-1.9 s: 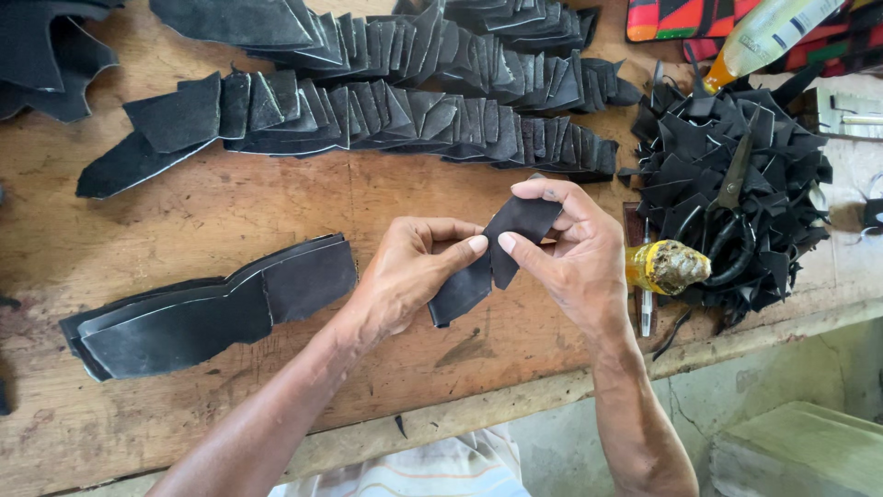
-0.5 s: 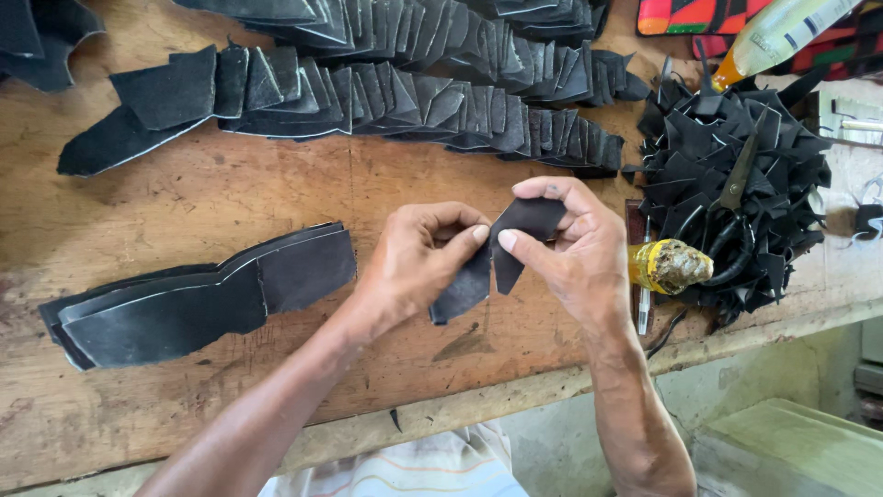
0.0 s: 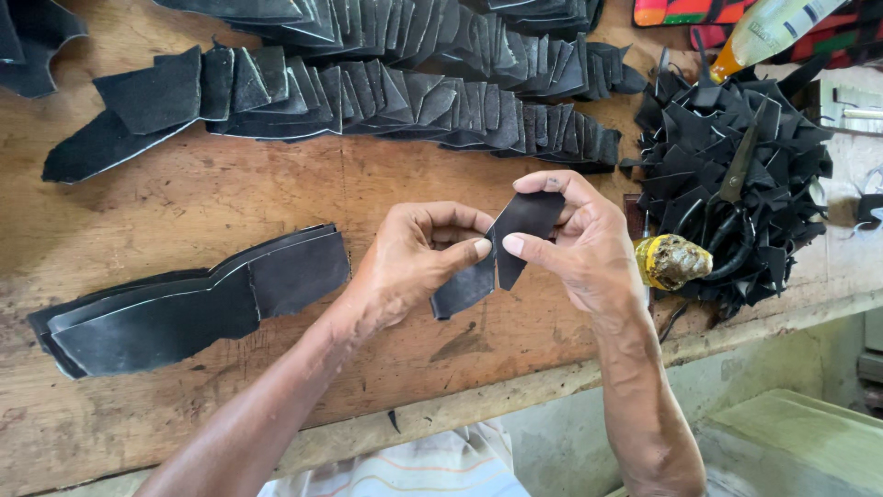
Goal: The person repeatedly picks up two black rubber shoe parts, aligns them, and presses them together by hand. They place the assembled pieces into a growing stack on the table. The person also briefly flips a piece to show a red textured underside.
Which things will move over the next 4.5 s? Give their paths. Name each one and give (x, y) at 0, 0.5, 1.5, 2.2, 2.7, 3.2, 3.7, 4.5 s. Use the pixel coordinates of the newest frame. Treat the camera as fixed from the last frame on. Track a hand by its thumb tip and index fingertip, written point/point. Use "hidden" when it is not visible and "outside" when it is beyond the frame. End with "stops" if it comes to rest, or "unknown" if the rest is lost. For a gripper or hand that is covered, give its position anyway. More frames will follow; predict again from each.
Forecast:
black rubber piece with squared end: (464, 286) (454, 295) (469, 284) (489, 313) (488, 224) (581, 241) (563, 255) (592, 257)
black rubber piece with tapered end: (524, 226) (520, 227) (527, 221) (542, 236) (564, 301) (506, 350) (442, 353) (457, 348)
left hand: (485, 248)/(496, 234) (480, 248)/(491, 233) (476, 234)/(496, 219) (510, 259)/(512, 253) (460, 214)/(477, 217) (495, 316)/(496, 299) (480, 314)/(493, 235) (497, 302)/(490, 220)
right hand: (512, 243)/(524, 186) (502, 244)/(517, 183) (505, 231)/(523, 181) (517, 248)/(544, 190) (567, 286)/(587, 233) (587, 305)/(586, 220) (523, 296)/(536, 250) (546, 292)/(563, 253)

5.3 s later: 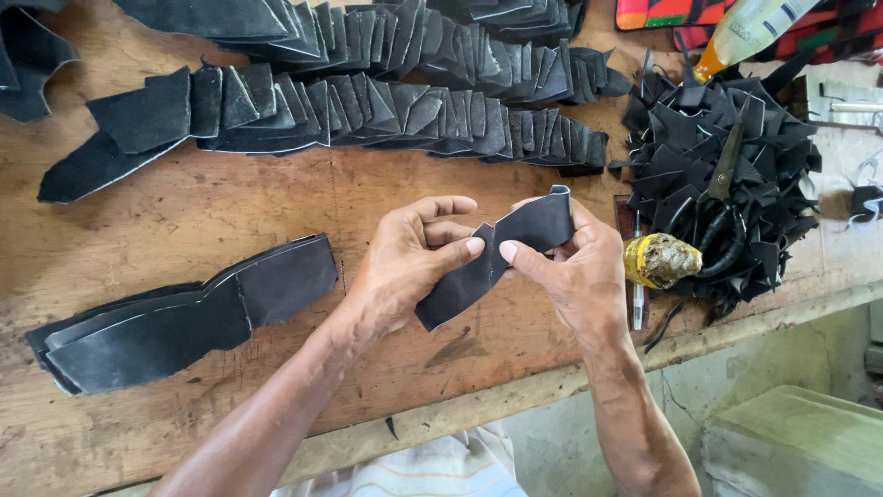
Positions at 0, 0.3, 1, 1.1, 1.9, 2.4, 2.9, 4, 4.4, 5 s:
black rubber piece with squared end: (537, 225) (523, 233) (509, 235) (506, 234) (501, 235) (518, 238) (515, 243) (522, 237) (506, 249) (488, 221)
black rubber piece with tapered end: (454, 287) (441, 298) (425, 303) (423, 302) (416, 303) (428, 293) (429, 303) (434, 296) (430, 306) (375, 302)
left hand: (477, 244)/(473, 206) (469, 256)/(463, 214) (451, 259)/(447, 218) (448, 259)/(445, 217) (444, 258)/(455, 241) (440, 224)/(469, 241) (455, 252)/(461, 255) (462, 270)/(474, 239) (452, 269)/(464, 253) (412, 220)/(422, 252)
right hand: (506, 244)/(516, 213) (493, 253)/(505, 221) (477, 257)/(490, 222) (476, 255)/(487, 217) (467, 253)/(473, 235) (497, 241)/(492, 234) (483, 252)/(485, 243) (506, 255)/(499, 231) (473, 266)/(475, 249) (528, 221)/(525, 205)

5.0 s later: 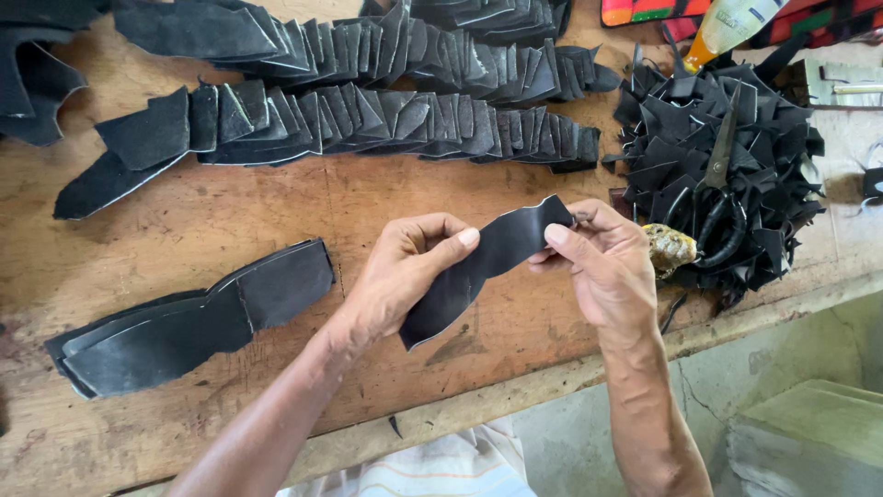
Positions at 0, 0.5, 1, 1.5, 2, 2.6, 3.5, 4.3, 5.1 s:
black rubber piece with squared end: (526, 231) (496, 232) (381, 260) (306, 248) (325, 268) (343, 268) (357, 282) (362, 288) (304, 263)
black rubber piece with tapered end: (443, 298) (448, 316) (297, 274) (259, 267) (291, 272) (321, 272) (337, 274) (325, 277) (265, 279)
stack of joined black rubber strips: (197, 322) (197, 322) (197, 322) (197, 322) (197, 322) (197, 322) (197, 322) (197, 322) (241, 298)
left hand: (470, 234)/(476, 258) (509, 261)/(514, 240) (262, 271)/(238, 255) (228, 273)/(213, 262) (289, 282)/(280, 257) (325, 282)/(317, 268) (334, 277)/(333, 265) (298, 277)/(314, 265) (262, 282)/(239, 265)
right hand: (558, 229)/(555, 217) (523, 238)/(535, 194) (386, 270)/(384, 249) (313, 245)/(302, 221) (313, 270)/(305, 259) (324, 273)/(328, 264) (344, 277)/(340, 269) (349, 279)/(350, 272) (319, 268)/(308, 235)

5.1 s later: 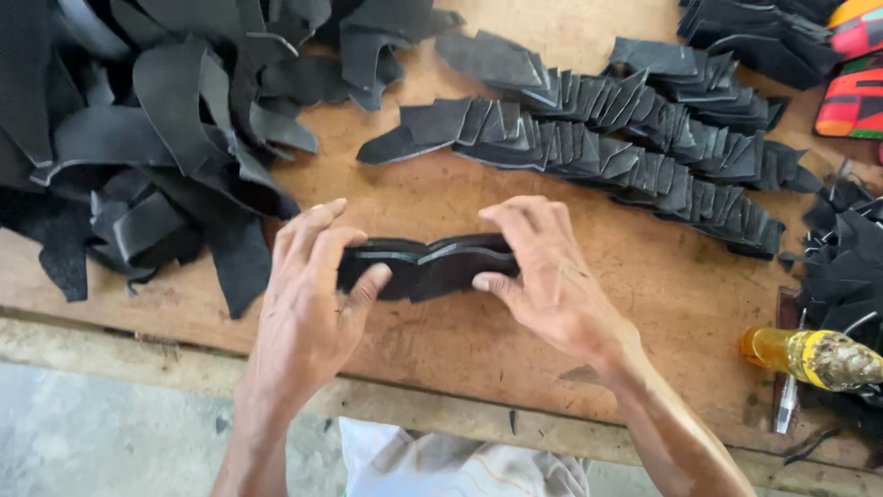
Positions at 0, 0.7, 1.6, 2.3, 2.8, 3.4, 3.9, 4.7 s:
black rubber piece with squared end: (462, 268) (440, 271) hidden (448, 280) stops
black rubber piece with tapered end: (381, 273) (384, 289) (345, 307) stops
stack of joined black rubber strips: (421, 251) (408, 246) (379, 262) stops
black rubber piece with tapered end: hidden hidden hidden (733, 47) (774, 86) (629, 244) (644, 237) (628, 248)
black rubber piece with squared end: hidden hidden hidden hidden hidden (642, 244) (669, 250) (725, 244)
left hand: (377, 277)/(355, 230) (407, 277)/(373, 198) (568, 258)/(595, 208) (745, 37)/(744, 26) (768, 49)/(812, 23) (629, 221)/(630, 211) (632, 203)/(630, 200) (597, 165)/(662, 227)
right hand: (477, 286)/(482, 220) (461, 262)/(446, 186) (598, 291)/(603, 273) (735, 45)/outside (794, 25)/outside (667, 224)/(621, 205) (686, 238)/(672, 222) (744, 235)/(730, 236)

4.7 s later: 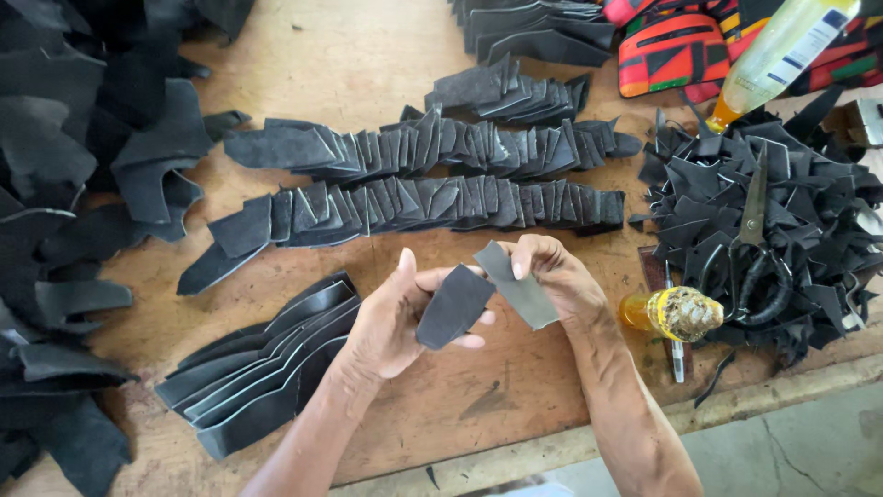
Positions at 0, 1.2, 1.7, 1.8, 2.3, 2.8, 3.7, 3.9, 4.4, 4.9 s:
black rubber piece with tapered end: (454, 306) (460, 347) (460, 344) (462, 345) (471, 354) (476, 354) (481, 368) (480, 369) (475, 375) (475, 381)
black rubber piece with squared end: (517, 284) (547, 255) (545, 276) (544, 278) (551, 285) (552, 291) (554, 303) (552, 305) (545, 312) (543, 318)
left hand: (403, 249)/(479, 275) (471, 330)/(495, 318) (453, 307)/(495, 313) (443, 294)/(495, 315) (474, 329)/(505, 325) (442, 283)/(508, 327) (490, 350)/(510, 335) (490, 351)/(512, 336) (487, 359)/(506, 344) (484, 363)/(499, 351)
right hand: (527, 274)/(520, 275) (544, 269)/(542, 241) (542, 304)/(543, 271) (545, 306)/(543, 274) (540, 309)/(541, 286) (544, 311)/(541, 295) (539, 325)/(542, 306) (537, 326)/(540, 307) (532, 332)/(533, 315) (518, 346)/(522, 329)

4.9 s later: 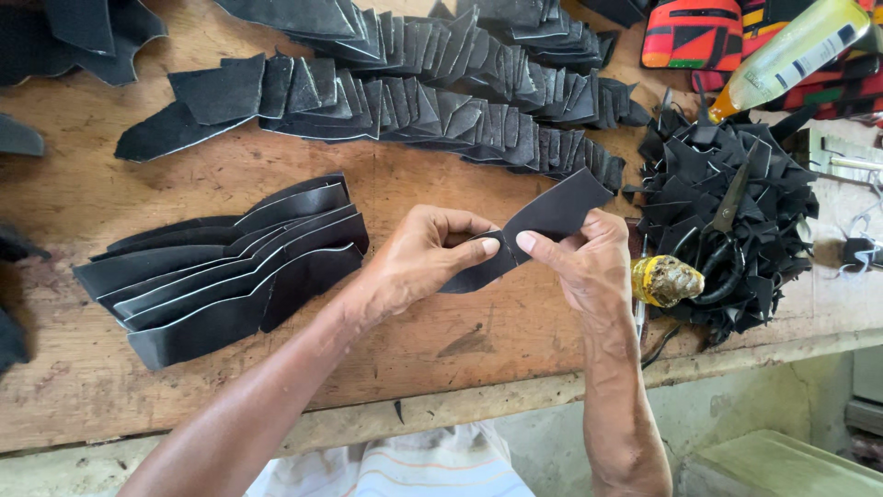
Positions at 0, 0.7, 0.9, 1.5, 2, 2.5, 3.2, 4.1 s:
black rubber piece with tapered end: (479, 266) (469, 269) (468, 271) (456, 271) (463, 259) (484, 260) (504, 226) (529, 247)
black rubber piece with squared end: (556, 214) (545, 214) (542, 213) (527, 213) (525, 183) (503, 166) (421, 168) (442, 247)
left hand: (495, 246)/(506, 242) (483, 256)/(492, 251) (482, 254)/(490, 249) (466, 249)/(473, 250) (474, 268)/(488, 225) (464, 270)/(493, 204) (454, 215)/(447, 182) (472, 259)/(483, 249)
right hand: (524, 241)/(532, 223) (510, 241)/(517, 228) (507, 240)/(514, 225) (490, 240)/(498, 227) (514, 206)/(517, 175) (530, 179)/(507, 173) (487, 236)/(489, 208) (501, 256)/(503, 234)

